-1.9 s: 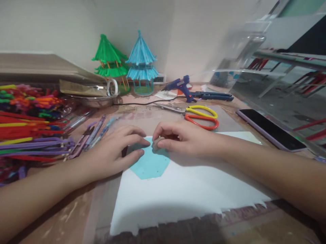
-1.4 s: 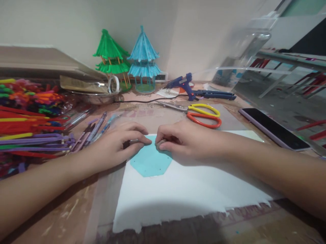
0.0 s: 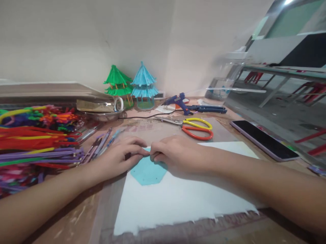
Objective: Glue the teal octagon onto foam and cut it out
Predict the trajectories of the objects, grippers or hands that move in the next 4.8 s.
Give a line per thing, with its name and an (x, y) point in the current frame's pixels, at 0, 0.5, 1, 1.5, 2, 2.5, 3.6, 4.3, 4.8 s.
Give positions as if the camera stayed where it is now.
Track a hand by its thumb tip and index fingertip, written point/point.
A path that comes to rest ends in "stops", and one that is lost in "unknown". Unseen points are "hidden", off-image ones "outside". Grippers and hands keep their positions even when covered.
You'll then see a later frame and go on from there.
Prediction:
small round metal piece: hidden (158, 142) hidden hidden hidden hidden hidden (157, 133) (160, 128)
left hand: (143, 155)/(148, 158) (144, 154)/(148, 155) (144, 156)/(141, 156) (143, 155)/(141, 158) (144, 155)/(140, 158) (143, 155)/(140, 158) (144, 155)/(141, 158) (147, 190)/(163, 188) (155, 180)/(165, 159)
right hand: (157, 156)/(154, 159) (156, 142)/(156, 143) (154, 155)/(151, 156) (153, 154)/(149, 155) (156, 156)/(154, 159) (154, 153)/(152, 155) (155, 158)/(155, 159) (154, 132)/(160, 131) (156, 125)/(162, 127)

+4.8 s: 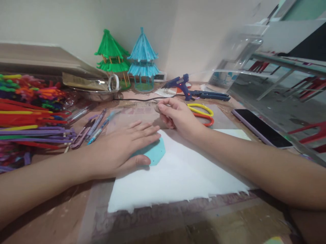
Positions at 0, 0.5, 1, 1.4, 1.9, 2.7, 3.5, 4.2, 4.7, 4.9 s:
small round metal piece: (157, 108) (159, 107) (155, 112) (153, 116) (152, 118) (153, 119) (153, 116) (150, 116) (148, 116) (146, 118)
left hand: (150, 162)/(161, 141) (141, 134)/(147, 121) (142, 140)/(148, 135) (150, 162)/(151, 145) (143, 165)/(150, 144) (145, 157)/(151, 146) (139, 154)/(147, 140) (132, 149)/(141, 147) (128, 152)/(139, 147) (130, 149)/(139, 145)
right hand: (153, 105)/(160, 108) (155, 104)/(161, 107) (153, 111)/(159, 110) (149, 114)/(156, 113) (150, 116)/(154, 115) (149, 118)/(155, 117) (152, 116)/(151, 115) (147, 114)/(147, 114) (145, 115)/(144, 114) (143, 118)/(146, 116)

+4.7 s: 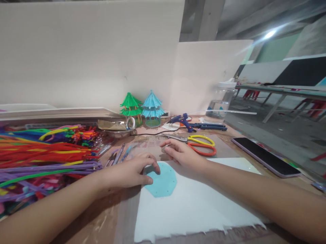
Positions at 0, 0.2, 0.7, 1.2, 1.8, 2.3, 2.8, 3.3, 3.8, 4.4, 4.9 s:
blue hot glue gun: (181, 120) (181, 120) (181, 120) (181, 120) (181, 120) (180, 120) (187, 117) (192, 134) (193, 137) stops
left hand: (149, 181)/(157, 176) (150, 179)/(157, 175) (150, 179)/(157, 176) (152, 177)/(159, 175) (153, 176)/(161, 164) (152, 176)/(161, 162) (154, 200)/(161, 161) (168, 184)/(167, 162) (174, 192)/(172, 166) (176, 191)/(171, 166) (175, 190)/(174, 165)
right hand: (161, 149)/(160, 148) (161, 151)/(161, 149) (144, 140)/(143, 140) (127, 141)/(125, 140) (186, 123)/(186, 119) (179, 124)/(181, 122) (183, 125)/(184, 126) (185, 141)/(181, 143) (185, 145)/(183, 148) stops

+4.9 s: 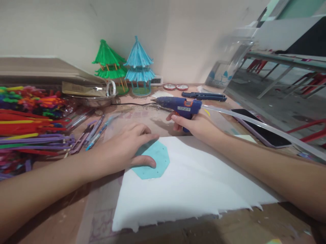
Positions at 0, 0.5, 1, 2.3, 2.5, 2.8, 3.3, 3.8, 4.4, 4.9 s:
blue hot glue gun: (182, 106) (181, 106) (181, 107) (187, 104) (187, 102) (187, 102) (187, 102) (189, 101) (187, 101) (186, 104)
left hand: (156, 165)/(157, 139) (158, 165)/(155, 144) (158, 161)/(161, 146) (158, 144)/(166, 140) (159, 146)/(170, 143) (144, 121)/(144, 119) (150, 115)/(150, 114) (135, 90)/(135, 98) (128, 63)/(114, 80) (150, 133)/(154, 133)
right hand: (170, 117)/(169, 121) (169, 117)/(170, 121) (170, 117)/(169, 122) (173, 111)/(171, 120) (173, 110)/(172, 118) (173, 110)/(172, 119) (173, 110)/(172, 119) (174, 108)/(173, 117) (174, 108)/(173, 118) (172, 111)/(172, 120)

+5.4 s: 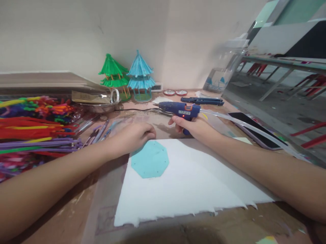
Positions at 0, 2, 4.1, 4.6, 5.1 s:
left hand: (152, 134)/(153, 139) (166, 212)/(213, 242) outside (155, 139)/(157, 138) (157, 132)/(157, 137)

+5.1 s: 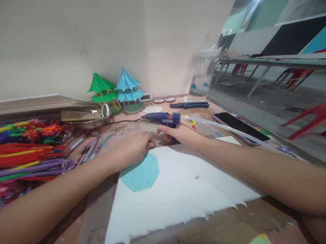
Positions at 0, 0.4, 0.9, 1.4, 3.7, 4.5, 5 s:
left hand: (147, 142)/(149, 146) (152, 152)/(148, 150) (148, 147)/(149, 154) (153, 139)/(150, 146) (162, 155)/(163, 161) (156, 139)/(153, 140) (151, 154)/(154, 156)

